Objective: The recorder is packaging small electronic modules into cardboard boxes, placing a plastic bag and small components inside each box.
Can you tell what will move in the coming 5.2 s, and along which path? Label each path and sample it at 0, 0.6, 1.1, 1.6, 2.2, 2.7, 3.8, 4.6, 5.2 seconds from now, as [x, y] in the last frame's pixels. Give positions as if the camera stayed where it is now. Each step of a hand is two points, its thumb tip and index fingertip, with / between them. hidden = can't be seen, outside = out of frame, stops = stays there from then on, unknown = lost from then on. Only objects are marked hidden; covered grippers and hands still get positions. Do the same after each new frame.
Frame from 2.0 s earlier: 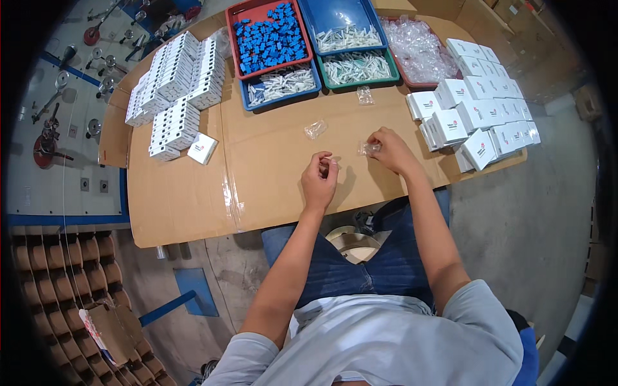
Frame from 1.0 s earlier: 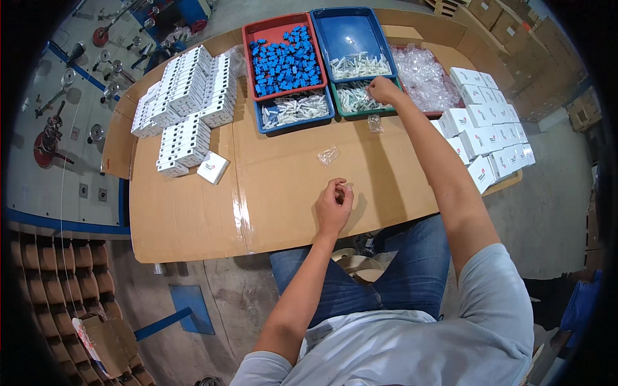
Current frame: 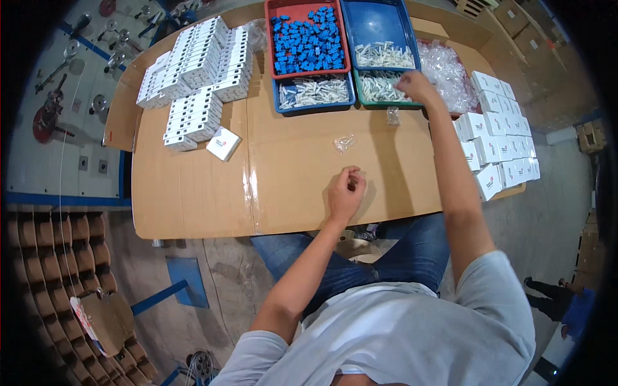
small clear plastic bag: [401, 91] [383, 139] [379, 163] hidden hidden hidden hidden hidden hidden
small clear plastic bag: [393, 116] [382, 147] [378, 170] hidden hidden hidden hidden hidden hidden
small clear plastic bag: [344, 143] [353, 147] [366, 175] hidden hidden hidden hidden hidden hidden
white square module case: [223, 144] [223, 144] [223, 144] [223, 144] [223, 144] [223, 144] [224, 140] [314, 212] [333, 198]
left hand: [364, 178]/[357, 172] [352, 150]/[344, 146] [364, 178]/[360, 173] [369, 260]/[371, 252] [353, 255]/[356, 248] [356, 252]/[354, 252] [238, 132]/[215, 152] [295, 207]/[317, 196] [349, 216]/[316, 178]
right hand: [396, 92]/[402, 90] [381, 139]/[380, 135] [377, 163]/[376, 158] [458, 84]/[452, 88] [449, 113]/[448, 116] [414, 271]/[413, 267] [425, 256]/[419, 259] [325, 222]/[313, 201] [345, 224]/[333, 183]

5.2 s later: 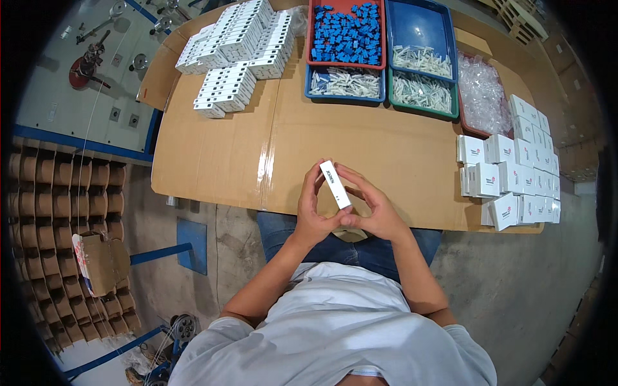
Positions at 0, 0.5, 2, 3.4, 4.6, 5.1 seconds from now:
white square module case: [334, 184] [334, 193] [327, 196] [340, 197] [322, 179] [322, 174]
white module lid with logo: hidden hidden hidden hidden [345, 193] [359, 185]
left hand: [352, 209]/[325, 163] [346, 210]/[321, 172] [312, 183]/[330, 187] [327, 195]/[335, 175] [301, 179]/[314, 154] [285, 161]/[326, 148]
right hand: [343, 215]/[341, 172] [347, 218]/[345, 179] [330, 217]/[327, 199] [333, 194]/[335, 176] [364, 177]/[345, 172] [347, 178]/[350, 172]

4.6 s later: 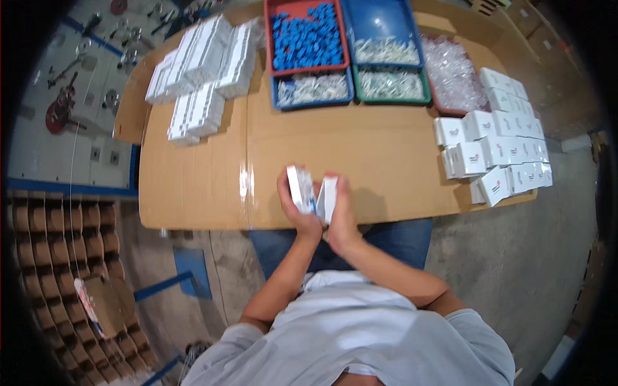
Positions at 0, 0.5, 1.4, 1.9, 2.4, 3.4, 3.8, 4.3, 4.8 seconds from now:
white square module case: [301, 190] [305, 184] [306, 188] [301, 184] [296, 183] [267, 191] [292, 188] [307, 189] [323, 193]
white module lid with logo: [328, 199] [341, 188] [327, 206] [331, 200] [325, 199] [360, 179] [336, 99] [336, 171] [332, 191]
small clear bag of white wall plugs: hidden [304, 178] [329, 171] stops
small blue connector: [312, 206] [311, 202] [318, 203] [318, 200] [313, 200] [343, 172] [313, 73] hidden hidden
left hand: [281, 193]/[292, 166] [264, 177]/[303, 157] [300, 175]/[300, 166] [312, 190]/[296, 162] [307, 190]/[291, 161] [274, 186]/[263, 161] [265, 173]/[295, 165] [281, 173]/[310, 166] [311, 183]/[322, 165]
right hand: [344, 179]/[325, 178] [328, 184]/[330, 177] [314, 213]/[321, 198] [314, 209]/[316, 194] [309, 208]/[310, 195] [338, 182]/[340, 170] [317, 93]/[333, 82] [346, 137]/[310, 154] [335, 157]/[336, 179]

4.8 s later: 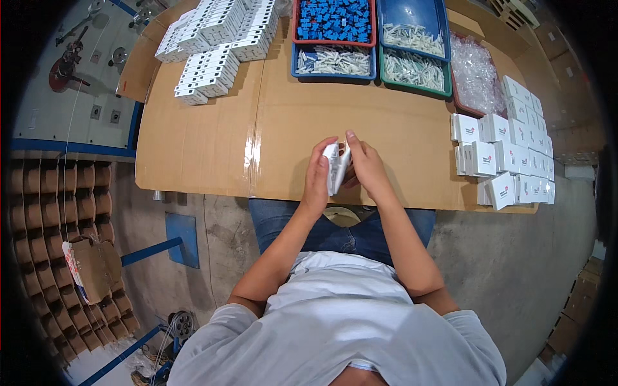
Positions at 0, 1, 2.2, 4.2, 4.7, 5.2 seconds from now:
white square module case: [332, 168] [334, 173] [339, 176] [398, 160] [434, 147] [442, 146]
small clear bag of white wall plugs: [345, 144] [345, 144] [345, 144] [348, 147] [339, 156] [356, 157]
left hand: [323, 156]/[335, 138] [317, 147]/[348, 155] [322, 147]/[352, 158] [344, 161]/[338, 146] [323, 145]/[327, 150] [351, 153]/[352, 147]
right hand: [350, 132]/[347, 156] [337, 198]/[338, 149] [341, 203]/[337, 152] [410, 124]/[409, 143] [417, 146]/[423, 145] [359, 161]/[354, 146]

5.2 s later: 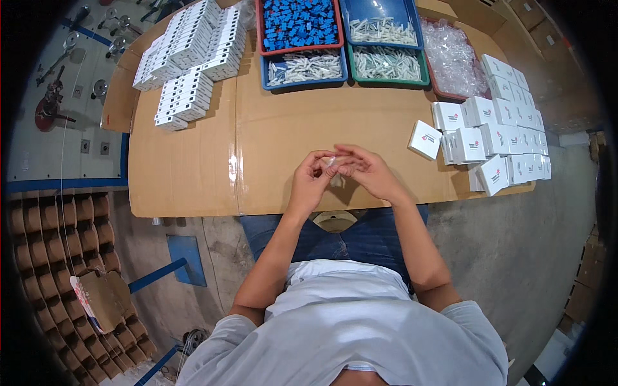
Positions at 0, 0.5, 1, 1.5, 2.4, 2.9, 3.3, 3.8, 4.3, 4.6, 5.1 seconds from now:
white square module case: [425, 140] [425, 140] [425, 140] [425, 140] [425, 140] [425, 140] [425, 140] [419, 154] [421, 166] [396, 175] [400, 171]
small clear bag of white wall plugs: [334, 166] [336, 182] [335, 170] [339, 85] [314, 53] [423, 66] hidden hidden hidden hidden hidden
left hand: [332, 160]/[334, 153] [327, 167]/[324, 155] [315, 159]/[310, 152] [304, 158]/[303, 155] [307, 159]/[304, 155] [306, 160]/[304, 154] [335, 201]/[351, 203] [457, 368]/[470, 352] [360, 178]/[361, 170] [376, 169]/[375, 160] [387, 163]/[386, 157]
right hand: [341, 167]/[335, 152] [335, 169]/[328, 170] [336, 159]/[328, 160] [328, 74]/[334, 75] [319, 53]/[313, 47] [419, 58]/[418, 71] [431, 98]/[431, 96] [402, 165]/[416, 158] [406, 182]/[426, 163] [393, 191]/[417, 166] [411, 180]/[412, 171]

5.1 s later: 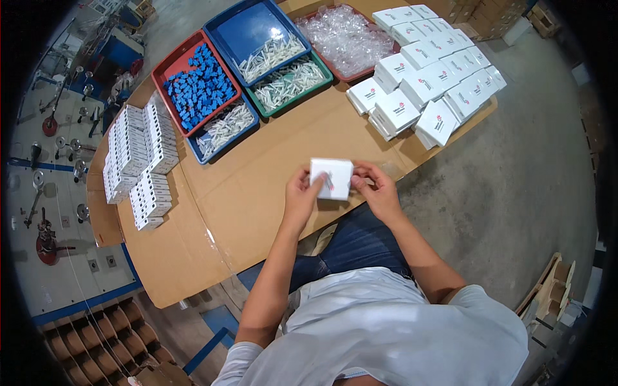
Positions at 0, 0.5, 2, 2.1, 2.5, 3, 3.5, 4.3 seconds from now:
white square module case: [330, 179] [350, 91] [368, 90] stops
white square module case: [436, 123] [436, 123] [444, 108] stops
left hand: [323, 175]/[321, 170] [344, 92]/[331, 97] [352, 137]/[342, 126] [342, 154]/[338, 142] [424, 285]/[429, 286] outside [308, 209]/[311, 194] [327, 227]/[331, 216]
right hand: [354, 178]/[352, 168] [424, 169]/[428, 159] [427, 129]/[455, 117] [427, 129]/[454, 116] [418, 160]/[421, 147] [429, 139]/[444, 127] [432, 139]/[450, 132] [399, 132]/[413, 118]

